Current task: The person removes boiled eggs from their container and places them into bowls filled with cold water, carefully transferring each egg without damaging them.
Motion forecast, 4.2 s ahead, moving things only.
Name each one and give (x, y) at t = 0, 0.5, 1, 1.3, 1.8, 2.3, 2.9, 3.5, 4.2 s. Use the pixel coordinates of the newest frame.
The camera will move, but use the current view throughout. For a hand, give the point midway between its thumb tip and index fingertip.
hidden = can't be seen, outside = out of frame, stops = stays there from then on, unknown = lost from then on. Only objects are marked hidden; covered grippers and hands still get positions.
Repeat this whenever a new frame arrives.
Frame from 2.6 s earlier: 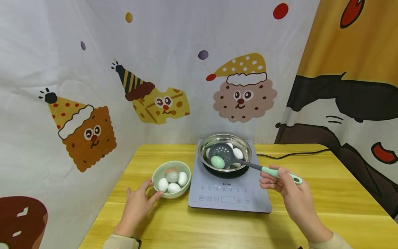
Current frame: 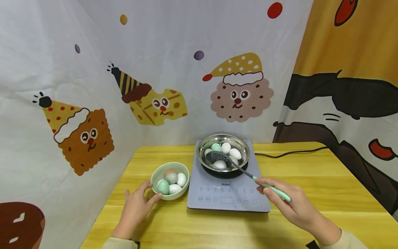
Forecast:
grey slotted spoon with mint handle: (244, 172) (244, 172) (246, 170) (251, 165) (251, 162) (218, 167) (200, 183) (230, 156) (226, 164)
white egg: (220, 165) (220, 165) (219, 164) (216, 163) (213, 158) (181, 168) (173, 186) stops
right hand: (264, 187) (263, 187) (266, 183) (274, 169) (276, 162) (243, 167) (217, 197) (240, 174) (235, 176)

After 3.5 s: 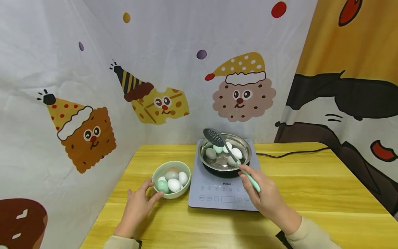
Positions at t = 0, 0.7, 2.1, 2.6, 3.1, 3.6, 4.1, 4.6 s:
grey slotted spoon with mint handle: (232, 156) (228, 164) (244, 164) (245, 164) (240, 163) (215, 171) (202, 178) (236, 150)
grey-green egg: (211, 154) (211, 156) (210, 158) (210, 158) (202, 157) (180, 169) (181, 172) (182, 176)
right hand: (241, 173) (237, 175) (265, 168) (268, 166) (267, 165) (238, 171) (216, 192) (244, 166)

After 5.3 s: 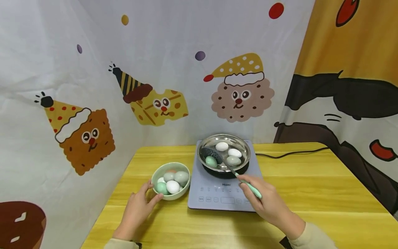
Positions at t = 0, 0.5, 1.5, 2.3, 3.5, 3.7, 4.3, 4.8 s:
grey slotted spoon with mint handle: (229, 168) (240, 170) (235, 159) (192, 176) (246, 169) (242, 169) (247, 166) (249, 165)
mint green egg: (211, 162) (214, 161) (206, 155) (166, 173) (157, 178) stops
grey-green egg: (233, 161) (233, 161) (233, 161) (233, 161) (224, 167) (218, 164) (216, 163) (214, 162)
right hand: (241, 182) (258, 182) (259, 161) (208, 188) (264, 180) (262, 182) (268, 173) (274, 164)

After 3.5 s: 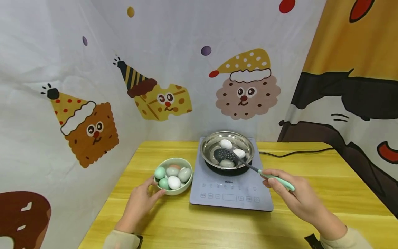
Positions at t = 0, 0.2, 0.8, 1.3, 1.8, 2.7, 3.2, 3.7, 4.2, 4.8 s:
grey slotted spoon with mint handle: (250, 167) (246, 167) (251, 164) (253, 163) (249, 160) (216, 170) (212, 173) (212, 173) (201, 201) (189, 234)
grey-green egg: (227, 164) (221, 161) (219, 160) (217, 159) (210, 153) (187, 167) (187, 195) (161, 248) (167, 224) (172, 203)
right hand: (268, 178) (265, 180) (272, 172) (278, 163) (276, 160) (235, 176) (229, 185) (232, 190) unknown

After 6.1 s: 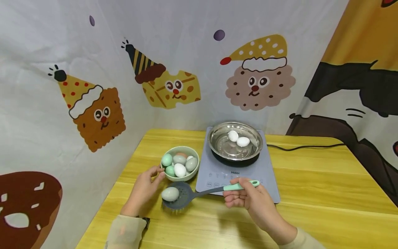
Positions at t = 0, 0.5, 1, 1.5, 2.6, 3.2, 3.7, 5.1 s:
grey slotted spoon with mint handle: (210, 191) (214, 175) (220, 161) (216, 150) (251, 154) (253, 152) (255, 147) (218, 156)
grey-green egg: (170, 194) (177, 167) (185, 155) (185, 151) stops
white egg: (243, 142) (243, 142) (243, 142) (243, 142) (223, 150) (223, 149) (218, 142) (193, 153)
right hand: (234, 182) (241, 167) (242, 154) (230, 162) (269, 165) (271, 162) (281, 144) (232, 170)

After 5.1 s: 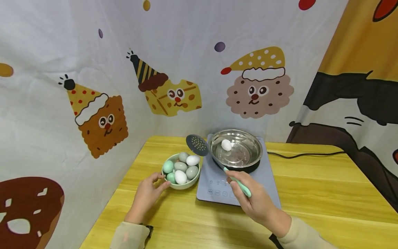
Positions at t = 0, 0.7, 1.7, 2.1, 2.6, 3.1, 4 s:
grey slotted spoon with mint handle: (218, 163) (243, 154) (255, 158) (251, 149) (223, 151) (204, 157) (299, 148)
white egg: (226, 145) (225, 148) (221, 154) (216, 147) (189, 152) (180, 159) (176, 164)
right hand: (232, 177) (253, 163) (276, 158) (273, 146) (243, 148) (217, 163) (315, 153)

